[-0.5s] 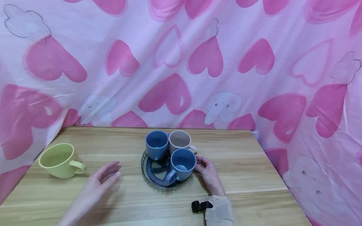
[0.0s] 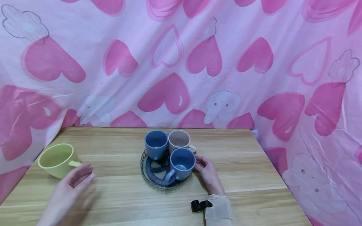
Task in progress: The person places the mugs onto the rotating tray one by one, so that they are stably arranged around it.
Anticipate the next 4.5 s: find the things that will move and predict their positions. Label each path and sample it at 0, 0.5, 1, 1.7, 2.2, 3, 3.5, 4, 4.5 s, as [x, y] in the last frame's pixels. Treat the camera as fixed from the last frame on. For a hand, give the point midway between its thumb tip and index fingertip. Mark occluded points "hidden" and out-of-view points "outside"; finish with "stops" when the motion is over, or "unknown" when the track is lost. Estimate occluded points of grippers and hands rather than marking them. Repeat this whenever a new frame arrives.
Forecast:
yellow-green mug: [59, 161] [59, 161] [58, 160] [61, 160] [62, 160] [68, 156] [73, 158] [85, 153] [100, 154]
left hand: [91, 171] [79, 172] [83, 171] [82, 172] [72, 178] [50, 165] [48, 165] [61, 160] [76, 161]

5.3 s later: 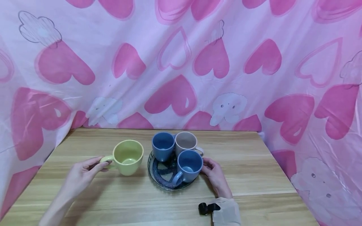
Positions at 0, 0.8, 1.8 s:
yellow-green mug: [128, 158] [152, 162] [164, 166]
left hand: [107, 162] [132, 162] [147, 161]

